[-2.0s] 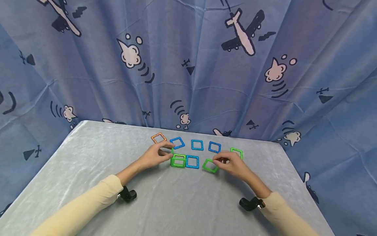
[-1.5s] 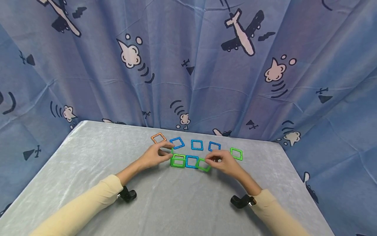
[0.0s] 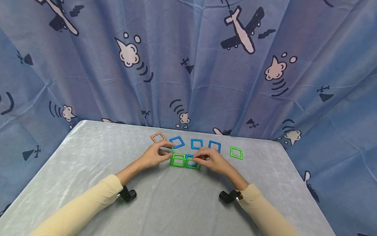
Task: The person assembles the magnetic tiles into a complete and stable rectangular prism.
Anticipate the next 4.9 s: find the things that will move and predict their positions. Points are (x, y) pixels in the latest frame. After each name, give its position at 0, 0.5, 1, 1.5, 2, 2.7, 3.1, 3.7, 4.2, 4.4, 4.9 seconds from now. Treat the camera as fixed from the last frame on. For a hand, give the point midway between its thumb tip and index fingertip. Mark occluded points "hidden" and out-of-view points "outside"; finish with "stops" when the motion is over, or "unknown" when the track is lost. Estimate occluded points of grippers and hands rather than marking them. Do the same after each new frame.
green square magnetic tile: (193, 163) (192, 163) (192, 164) (192, 164) (192, 164) (192, 164) (192, 167) (191, 169) (188, 172) (186, 173) (182, 175)
right hand: (200, 160) (199, 160) (199, 160) (205, 159) (218, 158) (222, 158) (211, 157) (204, 164) (203, 168) (203, 170) (201, 175)

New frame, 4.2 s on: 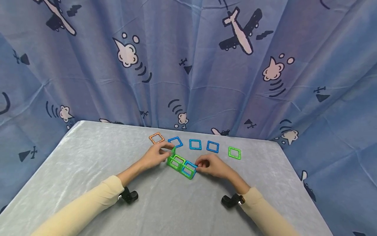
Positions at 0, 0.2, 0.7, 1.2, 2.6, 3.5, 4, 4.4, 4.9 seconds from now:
green square magnetic tile: (187, 172) (185, 173) (180, 175) (176, 175) (171, 174) stops
left hand: (179, 149) (179, 149) (183, 149) (187, 149) (187, 149) (184, 149) stops
right hand: (202, 168) (201, 170) (199, 175) (196, 179) (192, 180) (220, 162) (233, 160) (240, 159) (241, 158)

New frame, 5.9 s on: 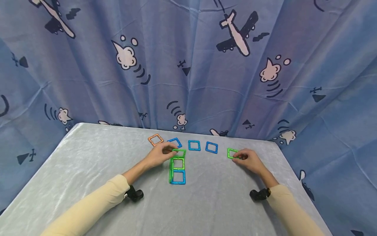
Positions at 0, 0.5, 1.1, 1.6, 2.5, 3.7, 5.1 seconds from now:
green square magnetic tile: (233, 154) (233, 154) (232, 151) (225, 153) (203, 157) (195, 162) (191, 160)
right hand: (239, 158) (239, 158) (239, 154) (232, 155) (211, 156) (205, 158) (200, 157)

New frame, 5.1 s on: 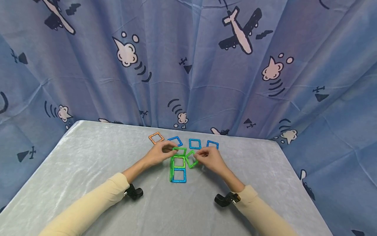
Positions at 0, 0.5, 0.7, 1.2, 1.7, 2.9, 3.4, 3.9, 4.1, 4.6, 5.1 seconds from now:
right hand: (201, 156) (199, 156) (199, 156) (195, 156) (193, 156) (208, 154) (217, 152) (220, 149) (221, 148) (219, 148) (217, 150)

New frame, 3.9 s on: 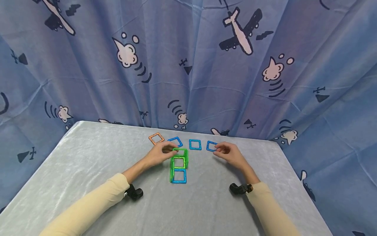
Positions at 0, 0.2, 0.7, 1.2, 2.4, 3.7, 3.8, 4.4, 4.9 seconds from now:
blue and orange two-sided square magnetic tile: (213, 146) (213, 146) (213, 146) (212, 147) (212, 147) (211, 161) (211, 162) (206, 165) (203, 168)
right hand: (221, 150) (221, 149) (219, 148) (217, 151) (217, 149) (220, 155) (219, 156) (215, 160) (212, 163)

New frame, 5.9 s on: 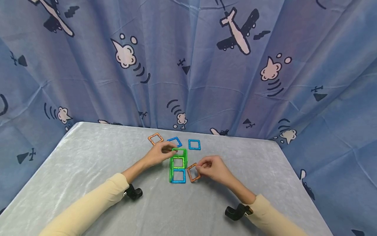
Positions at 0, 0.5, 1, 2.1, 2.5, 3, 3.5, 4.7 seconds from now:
right hand: (203, 169) (201, 169) (199, 170) (193, 168) (192, 167) (193, 168) (193, 173) (197, 174)

